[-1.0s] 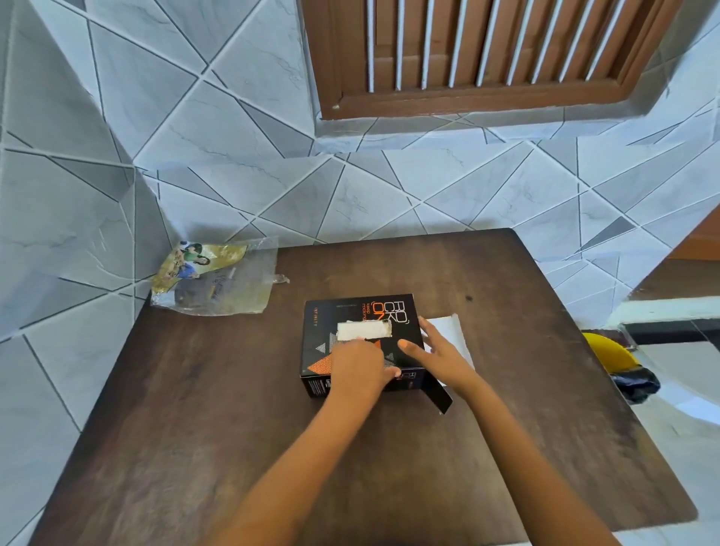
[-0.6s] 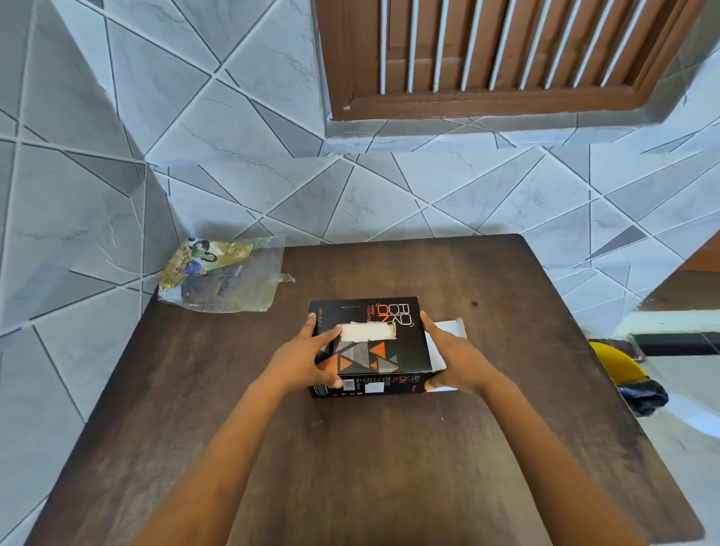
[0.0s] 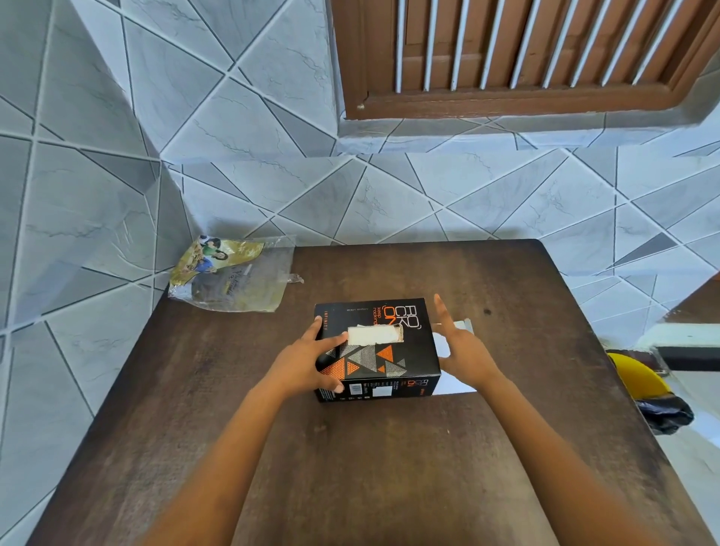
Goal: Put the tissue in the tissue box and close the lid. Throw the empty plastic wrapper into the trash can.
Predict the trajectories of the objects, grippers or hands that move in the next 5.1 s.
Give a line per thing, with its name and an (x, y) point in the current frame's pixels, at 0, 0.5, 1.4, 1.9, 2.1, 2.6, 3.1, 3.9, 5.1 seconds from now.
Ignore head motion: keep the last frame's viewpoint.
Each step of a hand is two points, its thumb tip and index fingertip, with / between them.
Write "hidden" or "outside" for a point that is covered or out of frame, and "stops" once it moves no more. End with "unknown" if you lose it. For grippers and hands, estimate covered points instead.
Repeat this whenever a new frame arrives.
black and orange cardboard box: (377, 349) (377, 347) (378, 347) (378, 344) (379, 344) (377, 344) (375, 335) (366, 261) (369, 260)
clear and yellow plastic wrapper: (233, 274) (233, 274) (233, 274) (233, 274) (233, 274) (233, 274) (233, 274) (233, 274) (252, 318)
left hand: (340, 387)/(345, 330) (340, 386)/(345, 331) (342, 386)/(345, 331) (344, 384)/(345, 331) (344, 384)/(345, 331) (343, 384)/(345, 332) (328, 367)/(338, 333) (331, 279)/(338, 251) (234, 355)/(237, 353)
right hand: (425, 355)/(439, 294) (450, 345)/(480, 337) (441, 371)/(440, 326) (439, 325)/(438, 311) (445, 329)/(450, 314) (435, 336)/(429, 320) (405, 366)/(407, 335) (389, 268)/(389, 245) (285, 352)/(290, 308)

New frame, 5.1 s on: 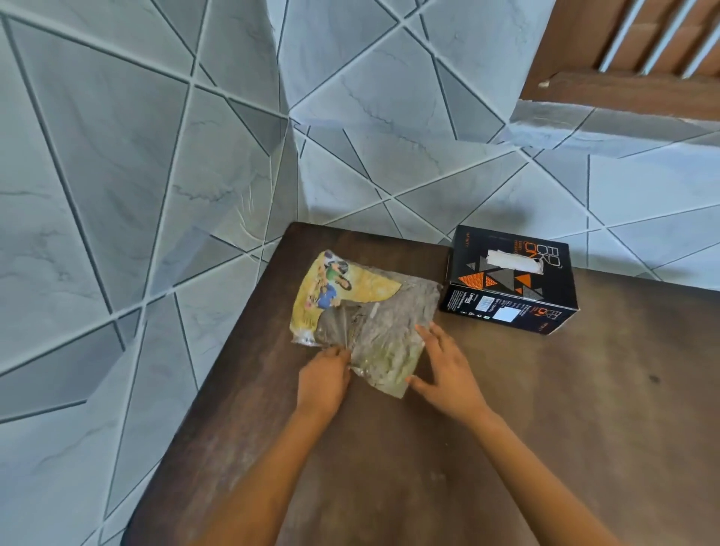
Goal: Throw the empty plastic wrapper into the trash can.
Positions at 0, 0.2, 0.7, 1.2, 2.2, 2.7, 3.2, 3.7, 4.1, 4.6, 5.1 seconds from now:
clear and yellow plastic wrapper: (363, 320) (371, 343) (421, 390) (480, 477) outside outside outside outside outside outside outside
left hand: (345, 362)/(346, 359) (353, 387)/(357, 389) (421, 390)/(431, 395) (494, 476)/(509, 451) outside outside outside outside outside outside outside
right hand: (406, 376)/(417, 324) (404, 405)/(430, 330) (449, 404)/(442, 398) (521, 496)/(539, 476) outside outside outside outside outside outside outside

